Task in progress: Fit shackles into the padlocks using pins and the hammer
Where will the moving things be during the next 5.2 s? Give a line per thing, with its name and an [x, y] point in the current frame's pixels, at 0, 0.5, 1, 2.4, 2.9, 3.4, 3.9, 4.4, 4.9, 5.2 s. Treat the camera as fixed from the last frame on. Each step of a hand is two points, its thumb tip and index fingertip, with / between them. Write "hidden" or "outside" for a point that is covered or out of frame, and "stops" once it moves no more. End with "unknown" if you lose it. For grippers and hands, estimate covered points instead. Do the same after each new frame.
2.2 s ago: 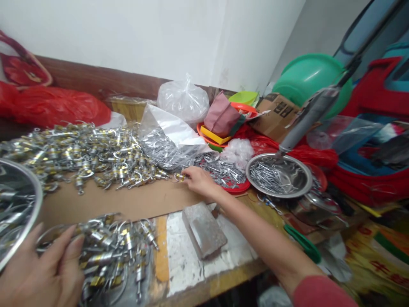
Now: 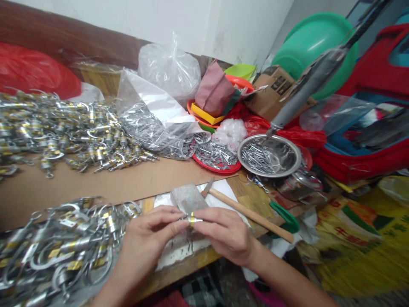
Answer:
silver and brass padlock with hook shackle: [191, 219] [192, 229] [186, 222] [183, 225] [183, 226] [180, 224] [181, 224] [183, 229] stops
small hammer with wooden handle: [246, 211] [246, 211] [246, 211] [246, 211] [246, 211] [246, 211] [246, 211] [242, 209] [246, 227] [234, 203]
left hand: [185, 221]/[188, 222] [185, 223]/[188, 225] [182, 219]/[170, 195] [185, 216]/[173, 185] [185, 217]/[169, 185] [185, 217]/[168, 186] [186, 218]/[169, 187] [184, 219]/[169, 188] [185, 219]/[168, 189] [184, 218]/[176, 193]
right hand: [204, 230]/[191, 229] [194, 233]/[192, 227] [208, 182]/[204, 182] [200, 233]/[184, 231] [202, 215]/[191, 215] [196, 235]/[183, 217] [196, 244]/[181, 222] [231, 203]/[229, 197] [236, 226]/[211, 212] [223, 203]/[215, 187]

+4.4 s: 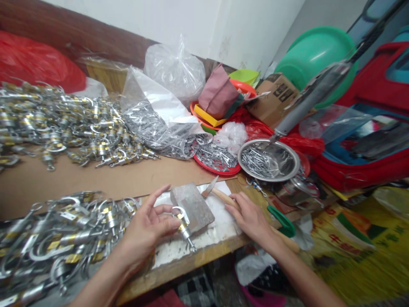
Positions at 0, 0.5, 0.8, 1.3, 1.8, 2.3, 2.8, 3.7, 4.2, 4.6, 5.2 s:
silver and brass padlock with hook shackle: [183, 227] [183, 228] [182, 227] [187, 219] [188, 218] [185, 221] [185, 222] [181, 219] [181, 223] stops
small hammer with wooden handle: [242, 211] [248, 226] [235, 204] [237, 196] stops
left hand: [184, 217]/[170, 187] [186, 218]/[169, 187] [185, 217]/[176, 192] [183, 215]/[182, 215] [182, 220]/[184, 217] [180, 220]/[180, 200] [180, 219]/[183, 223] [180, 213]/[173, 192] [184, 215]/[178, 184] stops
right hand: [230, 204]/[228, 199] [235, 227]/[211, 211] [223, 204]/[215, 188] [213, 163]/[213, 161] [219, 163]/[215, 161] [185, 215]/[178, 215] [196, 236]/[182, 228] [198, 195]/[194, 197] [215, 162]/[210, 157] [192, 216]/[190, 221] [189, 204]/[181, 204]

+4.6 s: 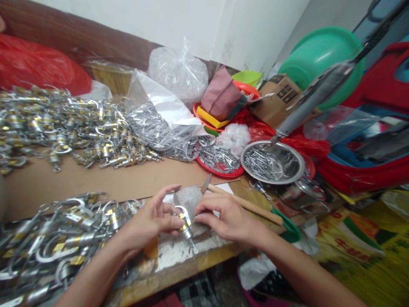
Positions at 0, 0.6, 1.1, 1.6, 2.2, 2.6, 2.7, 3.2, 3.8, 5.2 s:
silver and brass padlock with hook shackle: [185, 228] [185, 229] [185, 227] [184, 229] [190, 220] [192, 225] [193, 227] [193, 227] [192, 226] [188, 226]
small hammer with wooden handle: [242, 202] [242, 202] [247, 204] [244, 231] [239, 199] stops
left hand: [187, 219]/[182, 187] [186, 219]/[181, 187] [186, 220]/[181, 187] [186, 220]/[177, 184] [191, 220]/[192, 220] [183, 223]/[191, 222] [184, 223]/[192, 225] [186, 223]/[194, 227] [183, 226]/[184, 205] [190, 225]/[181, 200]
right hand: [195, 219]/[194, 225] [192, 207]/[184, 207] [236, 206]/[230, 193] [236, 229]/[217, 212] [227, 172]/[221, 171] [218, 167]/[218, 162] [218, 168]/[218, 164] [216, 166]/[217, 162] [195, 201]/[193, 200] [206, 198]/[201, 197]

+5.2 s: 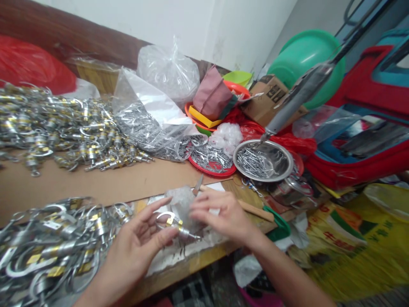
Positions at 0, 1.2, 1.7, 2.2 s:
left hand: [178, 227]/[170, 201] [174, 224]/[173, 197] [176, 225]/[178, 218] [174, 226]/[166, 207]
right hand: [196, 198]/[191, 198] [184, 228]/[169, 228] [195, 235]/[174, 224] [226, 201]/[224, 193]

